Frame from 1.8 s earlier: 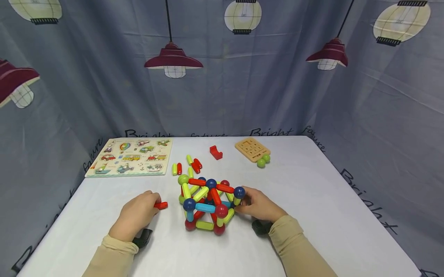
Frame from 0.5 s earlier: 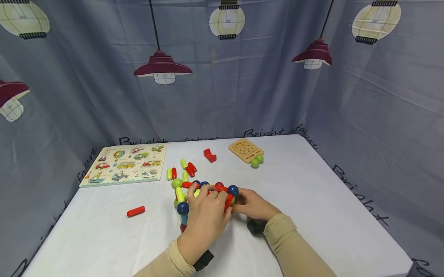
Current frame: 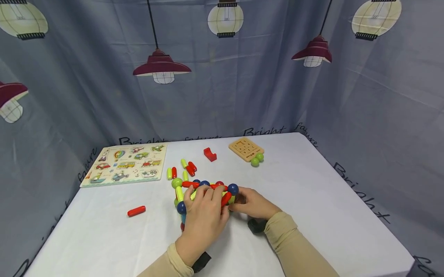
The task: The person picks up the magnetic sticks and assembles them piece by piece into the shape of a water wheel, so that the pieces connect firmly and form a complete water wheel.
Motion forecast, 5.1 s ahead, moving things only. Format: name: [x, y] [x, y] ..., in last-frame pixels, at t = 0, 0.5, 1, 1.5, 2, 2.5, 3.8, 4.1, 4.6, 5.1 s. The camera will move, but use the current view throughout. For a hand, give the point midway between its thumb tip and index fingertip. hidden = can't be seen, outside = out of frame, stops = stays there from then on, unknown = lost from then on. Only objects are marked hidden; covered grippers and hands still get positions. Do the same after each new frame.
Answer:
left hand: [230, 201] [168, 184] [187, 207] [189, 206] [186, 209] [188, 208] stops

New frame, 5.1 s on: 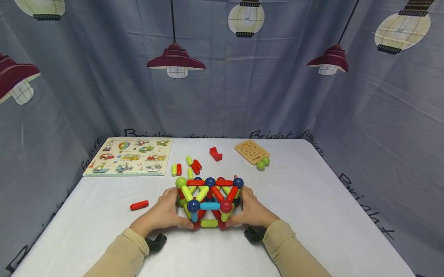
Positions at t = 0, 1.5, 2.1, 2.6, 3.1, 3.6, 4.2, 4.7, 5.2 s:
magnetic stick-and-ball wheel structure: [210, 202] [210, 203] [209, 196] [209, 188] [209, 188] [210, 191] [209, 187] [209, 190] [209, 195]
red magnetic stick: [232, 194] [233, 196] [232, 191] [232, 188] [233, 199] [233, 204] [232, 199] [232, 204] [232, 215]
left hand: [194, 205] [196, 206] [196, 199] [194, 193] [195, 195] [193, 198] [192, 192] [190, 189] [191, 194]
right hand: [233, 200] [232, 199] [230, 193] [230, 187] [231, 189] [231, 191] [230, 187] [233, 190] [231, 193]

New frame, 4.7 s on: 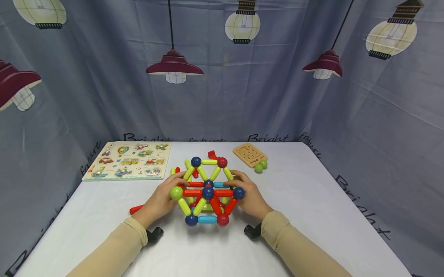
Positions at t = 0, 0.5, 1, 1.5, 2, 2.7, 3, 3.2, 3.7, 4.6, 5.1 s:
magnetic stick-and-ball wheel structure: [207, 192] [207, 197] [208, 209] [207, 209] [209, 202] [207, 199] stops
red magnetic stick: [230, 206] [231, 217] [231, 231] [231, 231] [231, 222] [229, 218] stops
red magnetic stick: [137, 209] [137, 209] [137, 209] [137, 209] [137, 209] [141, 207] [142, 205] [161, 189] [182, 202] stops
lime green magnetic stick: [173, 171] [173, 171] [173, 171] [173, 171] [173, 171] [173, 171] [173, 171] [173, 171] [173, 171] [173, 173] [171, 189]
left hand: [189, 192] [190, 197] [190, 210] [177, 214] [196, 220] [150, 204] [151, 206] [168, 193] [190, 203] [176, 176] [176, 192]
right hand: [231, 192] [229, 195] [230, 206] [252, 204] [224, 218] stops

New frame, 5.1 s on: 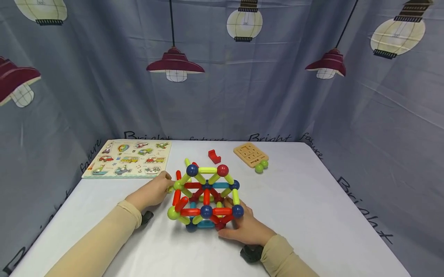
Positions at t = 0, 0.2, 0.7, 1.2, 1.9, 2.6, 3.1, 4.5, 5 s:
lime green magnetic stick: [171, 189] [171, 193] [164, 176] [197, 200] [199, 204] stops
red magnetic stick: [178, 175] [178, 175] [178, 175] [178, 175] [178, 175] [178, 178] [166, 182] [216, 203] [215, 204]
left hand: [175, 191] [174, 196] [171, 181] [203, 201] unknown

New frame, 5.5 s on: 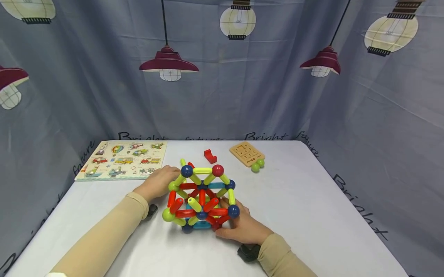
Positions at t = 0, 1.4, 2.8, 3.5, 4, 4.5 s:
lime green magnetic stick: [181, 175] [209, 181] [229, 205] stops
green magnetic ball: [255, 167] [255, 167] [255, 167] [254, 168] [250, 174] [223, 194]
left hand: [184, 183] [214, 183] [170, 184] [174, 187] stops
right hand: [219, 217] [218, 217] [217, 217] [260, 166] [252, 172] [227, 195]

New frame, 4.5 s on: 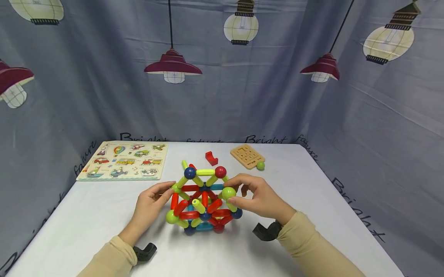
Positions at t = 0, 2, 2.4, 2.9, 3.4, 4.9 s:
green magnetic ball: [260, 165] [248, 179] [204, 182] [193, 197] stops
left hand: [177, 188] [179, 189] [179, 188] [179, 188] [179, 188] [193, 181]
right hand: [231, 195] [251, 176] [210, 186] [192, 203] [236, 166] [239, 185]

